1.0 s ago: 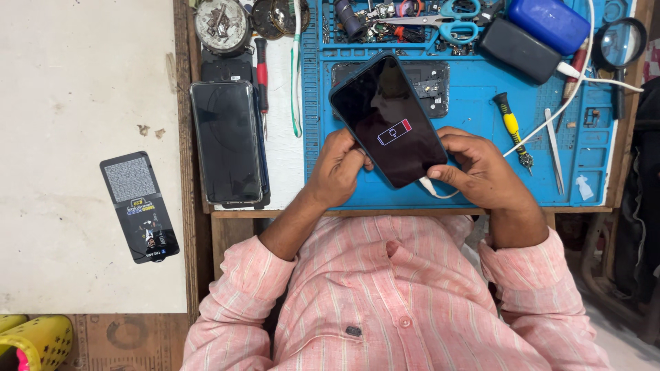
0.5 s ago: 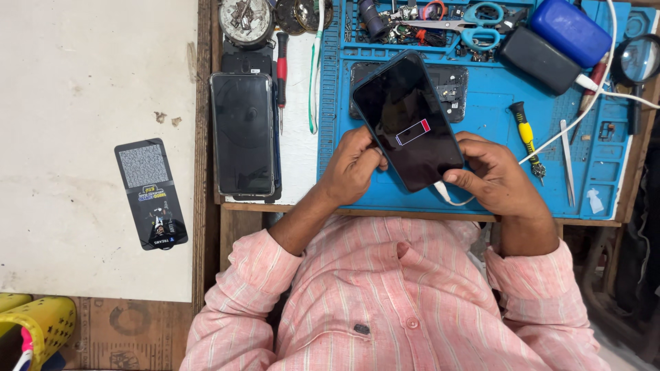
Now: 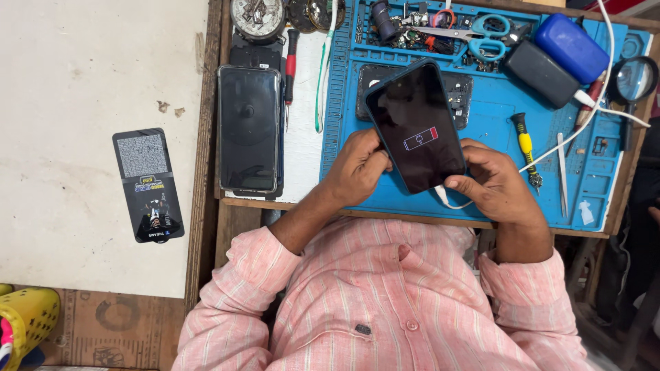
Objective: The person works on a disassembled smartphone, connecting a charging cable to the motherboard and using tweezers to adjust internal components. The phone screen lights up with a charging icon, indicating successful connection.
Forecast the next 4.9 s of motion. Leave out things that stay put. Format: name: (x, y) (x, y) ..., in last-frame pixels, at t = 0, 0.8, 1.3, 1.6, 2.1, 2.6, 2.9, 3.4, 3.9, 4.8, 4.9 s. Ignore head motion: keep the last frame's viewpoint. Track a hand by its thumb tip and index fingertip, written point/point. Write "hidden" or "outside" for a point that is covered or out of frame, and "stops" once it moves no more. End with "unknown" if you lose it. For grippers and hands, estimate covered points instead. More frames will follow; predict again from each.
left hand: (380, 153)/(395, 153) (382, 154)/(394, 156) (381, 155)/(388, 162) (381, 154)/(389, 160) (378, 153)/(390, 155) (376, 153)/(397, 148) (394, 165)/(410, 144) (406, 153)/(407, 142) (404, 147)/(406, 140) (389, 138)/(397, 143) (390, 139)/(394, 147)
right hand: (446, 184)/(441, 170) (442, 187)/(437, 171) (441, 187)/(437, 169) (442, 186)/(437, 169) (439, 190)/(434, 169) (438, 188)/(433, 170) (441, 191)/(435, 175) (444, 190)/(437, 173) (445, 191)/(439, 172) (455, 172)/(439, 159) (455, 171)/(440, 159)

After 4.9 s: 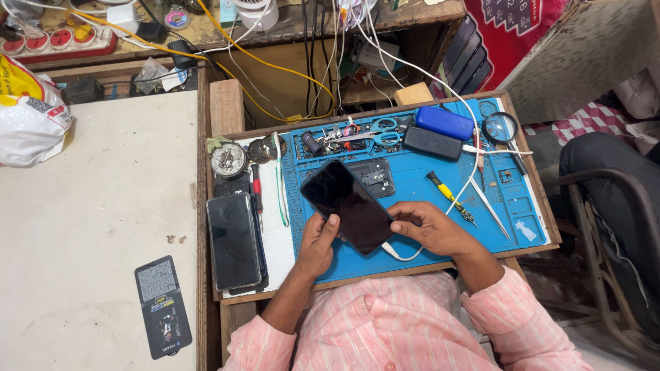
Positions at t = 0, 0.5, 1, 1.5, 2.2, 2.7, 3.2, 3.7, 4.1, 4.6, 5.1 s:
black smartphone with blue edge: (348, 207) (358, 202) (344, 217) (341, 223) (326, 215) (343, 213) (342, 214) (350, 208) stops
blue-handled scissors: (370, 135) (370, 135) (370, 135) (370, 135) (370, 135) (380, 141) (390, 136) (383, 119) (306, 155) (412, 121) (421, 133)
white charging cable: (474, 169) (474, 169) (474, 169) (478, 178) (476, 179) (459, 195) stops
left hand: (334, 216)/(345, 224) (360, 244)/(358, 219) (365, 248)/(366, 225) (371, 245)/(369, 226) (358, 227)/(355, 216) (373, 230)/(369, 215) (371, 229)/(368, 217) (378, 227)/(374, 217) (372, 231)/(369, 217) (378, 223)/(377, 213) (382, 223)/(380, 210)
right hand: (393, 227)/(382, 222) (403, 219)/(391, 218) (392, 232)/(380, 228) (388, 230)/(382, 217) (384, 236)/(384, 214) (396, 159)/(384, 120) (405, 152)/(393, 119) (389, 132)/(378, 95) (302, 170)/(284, 125) (423, 137)/(411, 102) (436, 151)/(423, 121)

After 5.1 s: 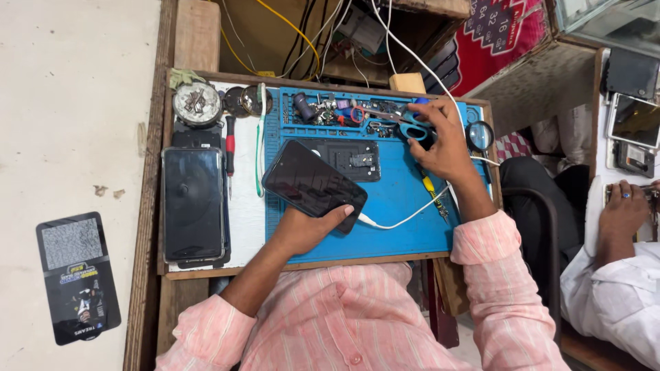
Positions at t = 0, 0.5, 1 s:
blue-handled scissors: (398, 118) (392, 132) (375, 124)
right hand: (412, 143)/(411, 108) (390, 141)/(397, 118) (375, 134)/(376, 120)

